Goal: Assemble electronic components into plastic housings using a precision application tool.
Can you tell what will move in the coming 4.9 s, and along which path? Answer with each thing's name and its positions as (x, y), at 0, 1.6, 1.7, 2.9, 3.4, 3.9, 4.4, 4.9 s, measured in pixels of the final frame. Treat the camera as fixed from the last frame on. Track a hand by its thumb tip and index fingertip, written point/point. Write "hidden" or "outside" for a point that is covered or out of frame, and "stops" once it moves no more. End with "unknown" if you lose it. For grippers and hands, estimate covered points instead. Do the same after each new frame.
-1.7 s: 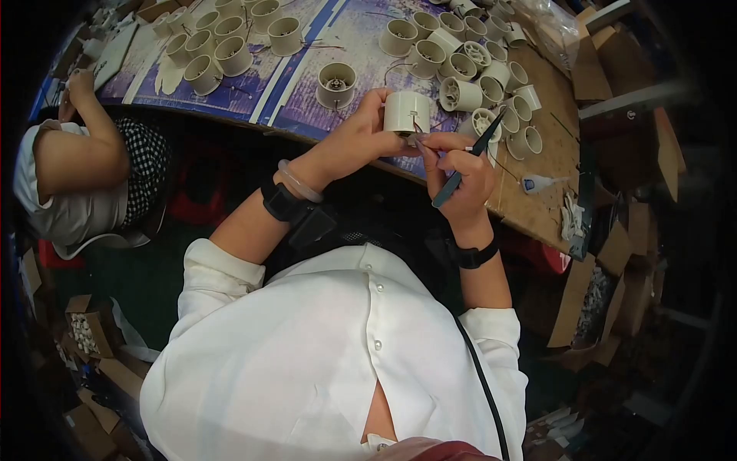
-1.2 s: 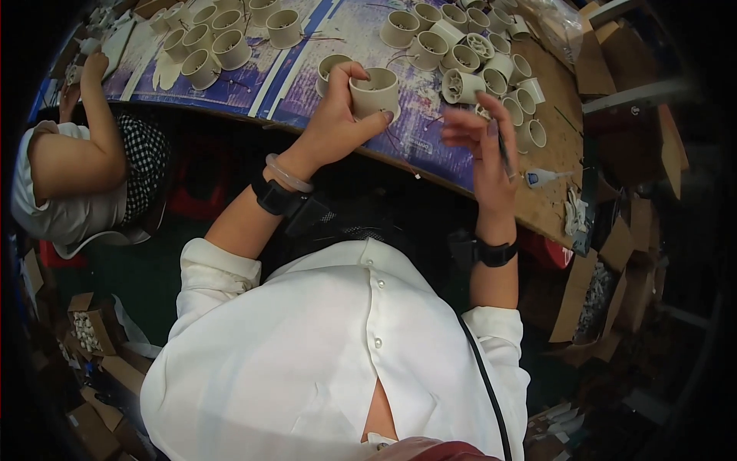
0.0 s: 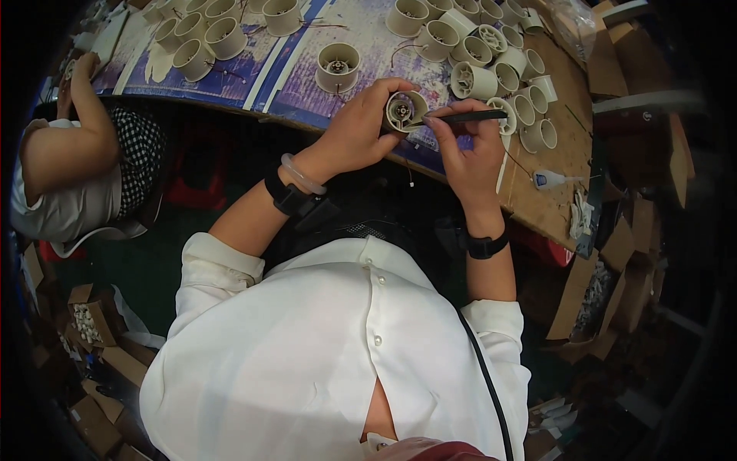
right hand: (434, 120)/(451, 108) (419, 120)/(430, 114) stops

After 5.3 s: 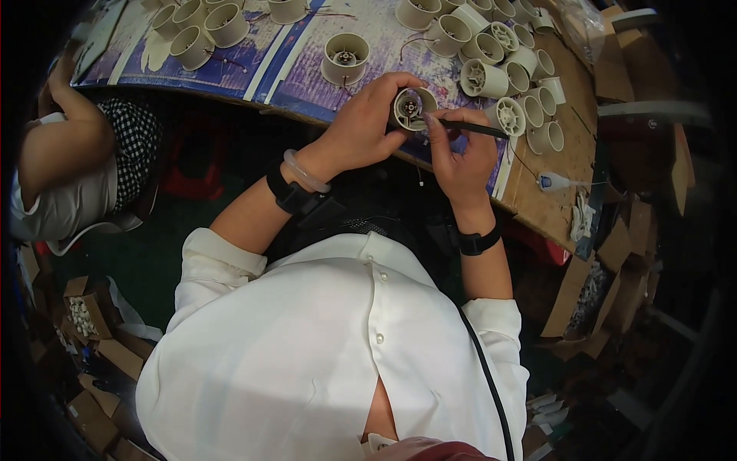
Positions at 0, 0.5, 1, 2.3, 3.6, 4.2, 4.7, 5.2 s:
teal tweezers: (465, 126) (457, 124) (465, 122) hidden (499, 137) (526, 156) (503, 131) (498, 144)
cream cylindrical housing with wires: (415, 109) (415, 109) (416, 108) (413, 107) (378, 58) (342, 67) stops
cream cylindrical housing with wires: (508, 118) (508, 118) (508, 118) (508, 118) (497, 113) (495, 118) (449, 122) (435, 84)

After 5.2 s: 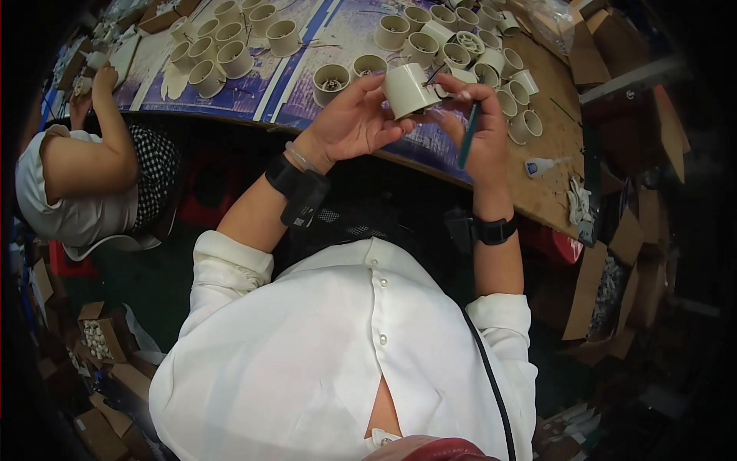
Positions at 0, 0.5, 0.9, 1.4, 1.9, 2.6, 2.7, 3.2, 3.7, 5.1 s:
teal tweezers: (470, 130) (445, 134) (447, 129) (458, 148) (440, 145) (458, 139) (453, 141) (465, 131) (456, 157) hidden
cream cylindrical housing with wires: (410, 90) (411, 94) (419, 120) (411, 119) (412, 117) (409, 110) stops
left hand: (373, 71)/(418, 84) (386, 80)/(416, 91) (408, 111)/(426, 106) (406, 118)/(413, 90) (405, 117)/(417, 87) (408, 133)/(418, 86) (407, 134)/(418, 86) (404, 130)/(418, 82) (407, 125)/(424, 85) (408, 140)/(410, 102)
right hand: (444, 102)/(458, 93) (428, 107)/(438, 104) (429, 102)/(439, 98) (433, 125)/(445, 126) (426, 134)/(432, 133) (435, 117)/(454, 109) (431, 117)/(450, 108) (432, 109)/(451, 108) (426, 127)/(450, 123) (432, 141)/(426, 137)

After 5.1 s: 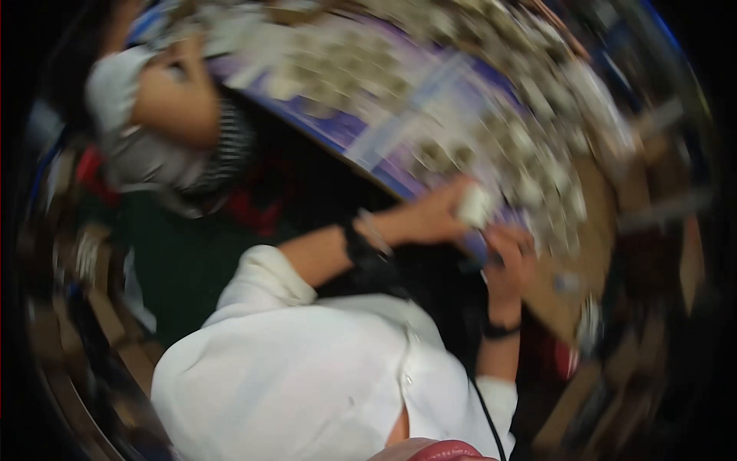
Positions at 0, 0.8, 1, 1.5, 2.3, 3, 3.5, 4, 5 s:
teal tweezers: hidden (519, 248) (502, 258) (542, 264) (553, 259) (522, 250) stops
cream cylindrical housing with wires: (476, 205) (489, 228) (483, 226) (490, 225) (484, 229) stops
left hand: (471, 230)/(484, 198) (500, 220)/(505, 221) (500, 219)/(503, 223) (478, 248)/(495, 204) (473, 247)/(498, 212) stops
right hand: (489, 238)/(488, 235) (503, 239)/(499, 238) (496, 241)/(501, 233) (526, 253)/(508, 247) (517, 246)/(525, 243) (495, 240)/(500, 238) stops

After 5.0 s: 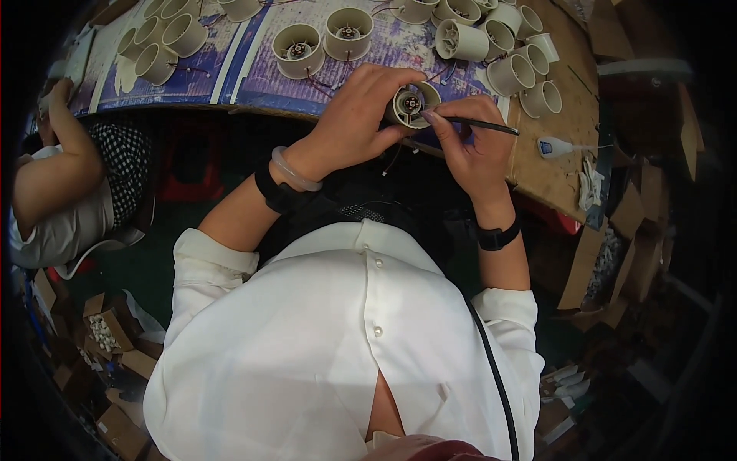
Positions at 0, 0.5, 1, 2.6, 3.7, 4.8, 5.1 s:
teal tweezers: (471, 122) (475, 122) (473, 122) (467, 124) (480, 59) (517, 121) (548, 160)
cream cylindrical housing with wires: (415, 105) (415, 104) (416, 104) (416, 104) (355, 73) (339, 67) (339, 67)
cream cylindrical housing with wires: (462, 40) (462, 40) (462, 40) (462, 40) (460, 41) (430, 94) (418, 85)
left hand: (407, 127)/(423, 78) (406, 126)/(423, 78) (406, 127)/(424, 79) (407, 126)/(424, 79) (360, 95)/(362, 45) (436, 117)/(437, 53) (420, 103)/(423, 55)
right hand: (428, 115)/(438, 111) (431, 114)/(442, 111) (428, 114)/(440, 110) (426, 117)/(436, 112) (464, 38)/(490, 35) (488, 90)/(481, 77) (546, 104)/(527, 92)

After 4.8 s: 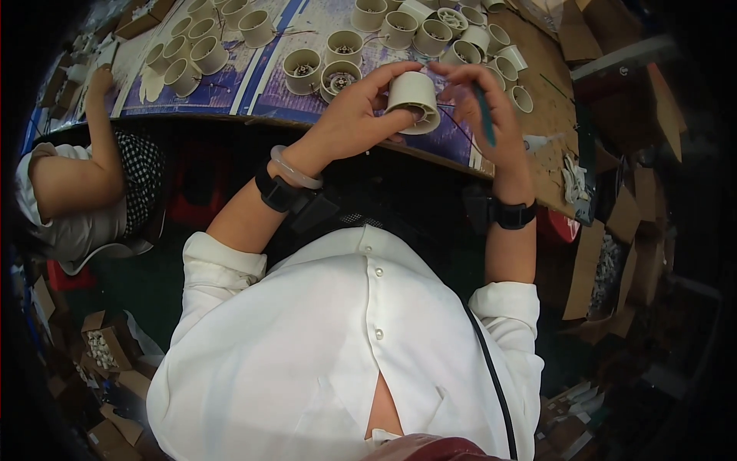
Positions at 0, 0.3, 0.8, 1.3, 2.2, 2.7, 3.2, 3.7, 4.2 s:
teal tweezers: (484, 112) (520, 146) (527, 151) (469, 164) (460, 160) (454, 154) (486, 147) (467, 135) (466, 134)
cream cylindrical housing with wires: (412, 103) (403, 97) (396, 103) (414, 122) (397, 112) (392, 100) (405, 101) (413, 111) (409, 113)
left hand: (418, 119)/(416, 69) (404, 108)/(406, 72) (399, 121)/(400, 89) (404, 137)/(389, 126) (401, 131)/(376, 110) (401, 123)/(377, 76) (409, 106)/(410, 74) (402, 112)/(420, 81) (406, 118)/(414, 84)
right hand: (455, 89)/(450, 81) (509, 97)/(493, 92) (489, 118)/(499, 104) (429, 142)/(447, 139) (422, 131)/(424, 117) (432, 125)/(436, 117) (458, 105)/(467, 90) (436, 88)/(430, 79) (433, 93)/(425, 82)

